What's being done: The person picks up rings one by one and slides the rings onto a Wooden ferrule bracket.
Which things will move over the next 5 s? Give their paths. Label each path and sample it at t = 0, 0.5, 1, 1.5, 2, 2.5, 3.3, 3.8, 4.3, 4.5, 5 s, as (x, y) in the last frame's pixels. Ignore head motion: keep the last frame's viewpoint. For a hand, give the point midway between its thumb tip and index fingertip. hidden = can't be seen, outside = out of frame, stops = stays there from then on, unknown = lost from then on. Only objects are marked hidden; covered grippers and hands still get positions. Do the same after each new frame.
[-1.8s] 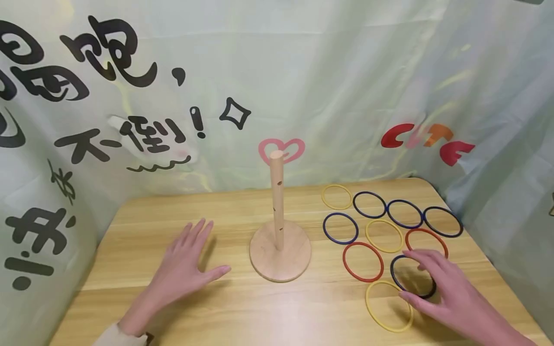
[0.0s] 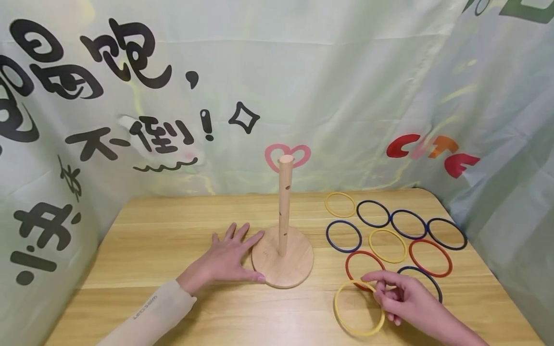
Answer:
yellow plastic ring: (359, 309) (348, 281) (344, 224) (319, 174) (290, 178) (283, 209) (284, 246) (283, 251) stops
right hand: (374, 291) (366, 266) (367, 209) (347, 162) (317, 165) (304, 198) (302, 237) (302, 244) (317, 243) (331, 242) (342, 252)

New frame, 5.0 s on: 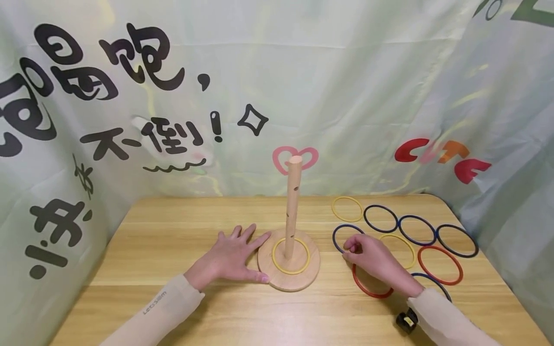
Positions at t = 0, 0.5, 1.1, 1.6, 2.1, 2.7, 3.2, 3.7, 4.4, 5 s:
blue plastic ring: (350, 240) (340, 233) (324, 251) (308, 258) (303, 204) (297, 186) (294, 205) (287, 236) (290, 257) (290, 257)
right hand: (349, 256) (344, 241) (338, 245) (330, 237) (332, 189) (324, 174) (319, 197) (310, 230) (309, 251) (328, 249)

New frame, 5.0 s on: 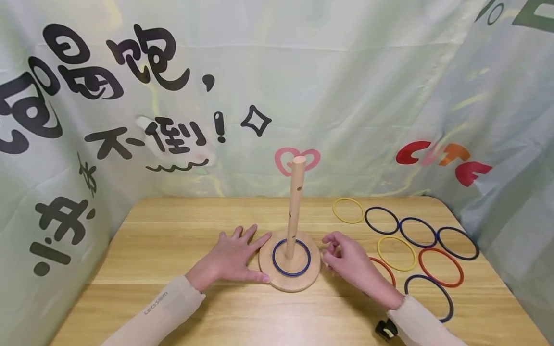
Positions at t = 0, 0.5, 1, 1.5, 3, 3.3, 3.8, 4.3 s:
red plastic ring: (375, 278) (375, 278) (372, 277) (349, 280) (303, 178) (302, 189) (292, 226) (293, 252)
right hand: (329, 250) (364, 277) (364, 289) (351, 292) (331, 172) (325, 184) (312, 219) (309, 243)

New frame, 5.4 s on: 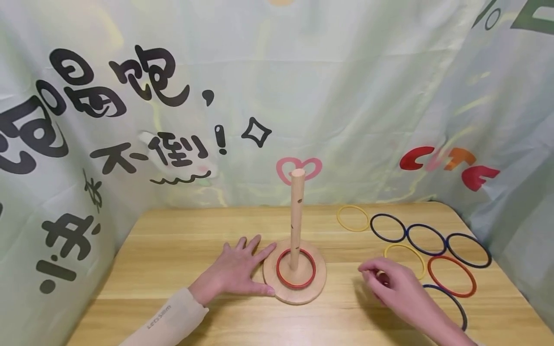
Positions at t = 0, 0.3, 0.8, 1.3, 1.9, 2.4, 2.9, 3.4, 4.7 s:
blue plastic ring: (441, 309) (441, 309) (441, 309) (435, 310) (396, 300) (356, 302) (338, 246) (315, 191) (296, 260)
right hand: (365, 273) (411, 295) unknown

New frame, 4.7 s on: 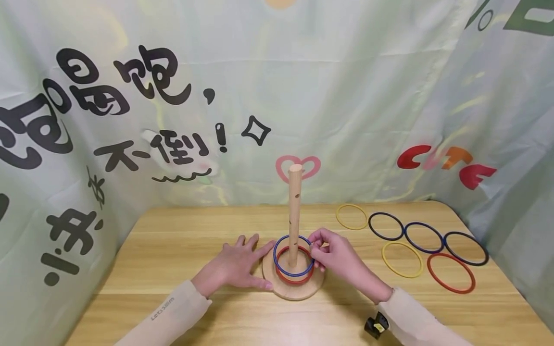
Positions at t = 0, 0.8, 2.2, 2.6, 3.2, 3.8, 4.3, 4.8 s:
yellow plastic ring: (403, 259) (403, 259) (401, 259) (393, 264) (373, 268) (344, 294) (317, 267) (303, 198)
right hand: (315, 248) (321, 255) (402, 273) (391, 277) (382, 277) (356, 283) (335, 247) (329, 184)

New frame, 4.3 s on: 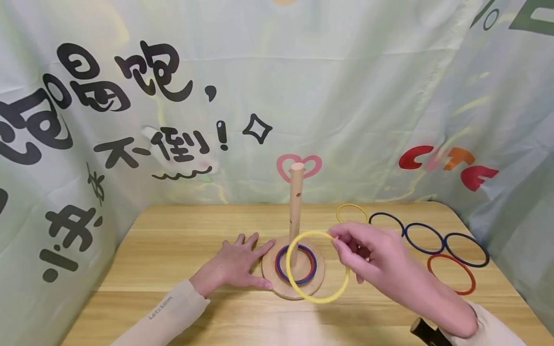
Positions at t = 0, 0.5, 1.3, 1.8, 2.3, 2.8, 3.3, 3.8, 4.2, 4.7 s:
yellow plastic ring: (318, 266) (305, 196) (301, 212) (301, 245) (297, 260) (297, 261) stops
right hand: (336, 246) (331, 183) (322, 202) (318, 236) (316, 249) (313, 251) (337, 243) (378, 232) (384, 235) (381, 244)

